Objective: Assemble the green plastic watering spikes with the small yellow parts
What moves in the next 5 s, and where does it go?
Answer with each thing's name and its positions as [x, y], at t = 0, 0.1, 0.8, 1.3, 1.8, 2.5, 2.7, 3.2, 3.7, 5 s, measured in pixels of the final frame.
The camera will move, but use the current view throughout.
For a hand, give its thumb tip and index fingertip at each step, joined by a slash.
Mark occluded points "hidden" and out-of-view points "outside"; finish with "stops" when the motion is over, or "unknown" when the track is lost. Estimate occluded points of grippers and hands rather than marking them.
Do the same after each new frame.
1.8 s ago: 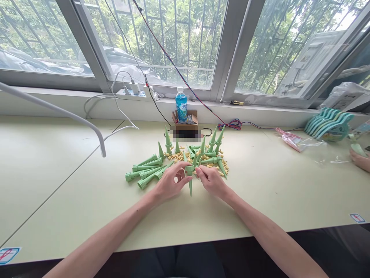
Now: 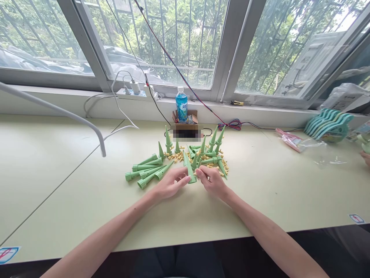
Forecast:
left hand: [193, 177]/[193, 182] [193, 178]/[195, 179] [191, 172]/[189, 170] [195, 176]/[192, 181] [194, 179]/[193, 177] [186, 162]/[184, 179] [189, 167]/[185, 180] [193, 176]/[182, 180] [184, 165]/[188, 168] [191, 172]/[185, 182]
right hand: [197, 170]/[204, 181] [197, 169]/[204, 180] [201, 166]/[203, 176] [197, 170]/[200, 179] [198, 169]/[203, 182] [195, 172]/[193, 179] [194, 173]/[193, 178] [194, 171]/[201, 182] [197, 167]/[198, 176] [195, 172]/[195, 179]

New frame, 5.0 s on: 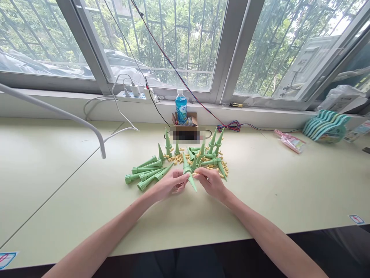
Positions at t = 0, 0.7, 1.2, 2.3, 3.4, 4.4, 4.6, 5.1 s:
left hand: [191, 174]/[185, 184] [193, 180]/[193, 171] [192, 177]/[193, 170] [190, 172]/[188, 189] [194, 179]/[193, 177] [195, 181]/[184, 183] [195, 181]/[187, 182] [187, 168]/[187, 181]
right hand: [195, 174]/[195, 181] [195, 173]/[202, 182] [197, 171]/[200, 181] [198, 171]/[199, 180] [199, 167]/[204, 181] [198, 169]/[202, 183] [198, 169]/[203, 182] [200, 168]/[201, 178]

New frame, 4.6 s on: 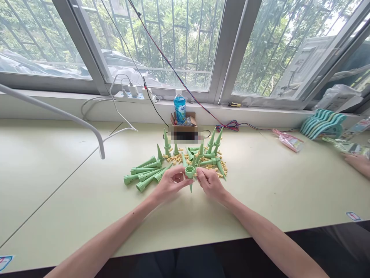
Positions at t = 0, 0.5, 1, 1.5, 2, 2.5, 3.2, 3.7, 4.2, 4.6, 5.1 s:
left hand: [194, 181]/[186, 182] [186, 168]/[186, 181] [187, 169]/[188, 184] [194, 181]/[192, 180] [193, 180]/[194, 171] [190, 170]/[187, 184] [193, 182]/[192, 174] [191, 179]/[193, 172] [185, 164]/[184, 180] [193, 174]/[189, 183] [195, 183]/[193, 183]
right hand: [197, 169]/[202, 182] [199, 168]/[200, 178] [195, 173]/[195, 180] [197, 169]/[201, 181] [198, 168]/[200, 180] [196, 170]/[195, 177] [197, 170]/[201, 182] [197, 170]/[200, 183] [197, 171]/[196, 179] [194, 174]/[194, 180] [197, 171]/[202, 183]

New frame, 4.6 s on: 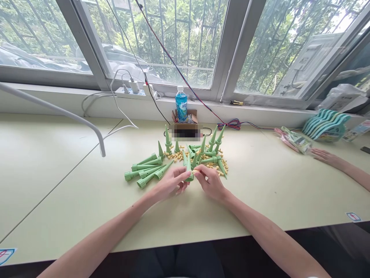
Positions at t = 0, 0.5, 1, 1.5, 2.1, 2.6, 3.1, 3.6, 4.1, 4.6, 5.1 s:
left hand: [193, 171]/[189, 181] [196, 180]/[193, 180] [189, 163]/[187, 177] [195, 176]/[191, 177] [194, 175]/[190, 169] [188, 163]/[190, 183] [191, 170]/[190, 180] [191, 173]/[188, 185] [194, 181]/[192, 181] [195, 179]/[191, 175] [190, 167]/[191, 187]
right hand: [195, 172]/[195, 178] [198, 168]/[202, 181] [200, 166]/[199, 174] [197, 170]/[199, 180] [200, 167]/[200, 177] [196, 170]/[195, 176] [196, 171]/[195, 177] [195, 173]/[195, 178] [196, 172]/[202, 181] [198, 168]/[203, 179] [195, 170]/[195, 178]

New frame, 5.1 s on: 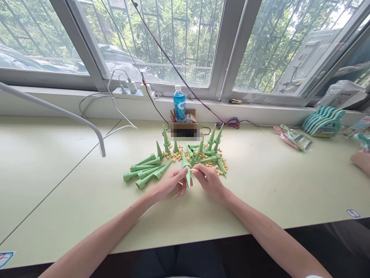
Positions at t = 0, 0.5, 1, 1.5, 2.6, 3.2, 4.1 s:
left hand: [189, 167]/[191, 187] [195, 183]/[192, 184] [190, 176]/[189, 170] [188, 164]/[187, 186] [193, 175]/[191, 173] [190, 165]/[188, 182] [193, 175]/[190, 170]
right hand: [195, 170]/[194, 177] [195, 170]/[201, 182] [198, 167]/[198, 176] [194, 171]/[193, 177] [196, 167]/[198, 179] [195, 170]/[195, 176] [196, 168]/[199, 180]

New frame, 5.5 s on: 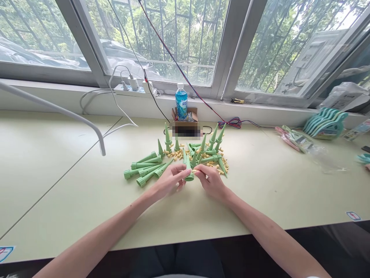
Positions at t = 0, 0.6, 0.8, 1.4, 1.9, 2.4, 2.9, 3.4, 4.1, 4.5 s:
left hand: [193, 171]/[186, 179] [192, 172]/[189, 165] [186, 162]/[181, 180] [193, 173]/[188, 179] [194, 179]/[192, 171] [187, 163]/[186, 188] [190, 167]/[192, 186] [194, 175]/[189, 180] [194, 173]/[192, 163] [189, 163]/[185, 181]
right hand: [195, 171]/[195, 178] [197, 167]/[200, 178] [199, 165]/[200, 176] [197, 168]/[199, 176] [199, 166]/[202, 178] [200, 167]/[200, 175] [195, 172]/[194, 179] [194, 171]/[201, 182] [197, 164]/[200, 178] [198, 165]/[201, 176]

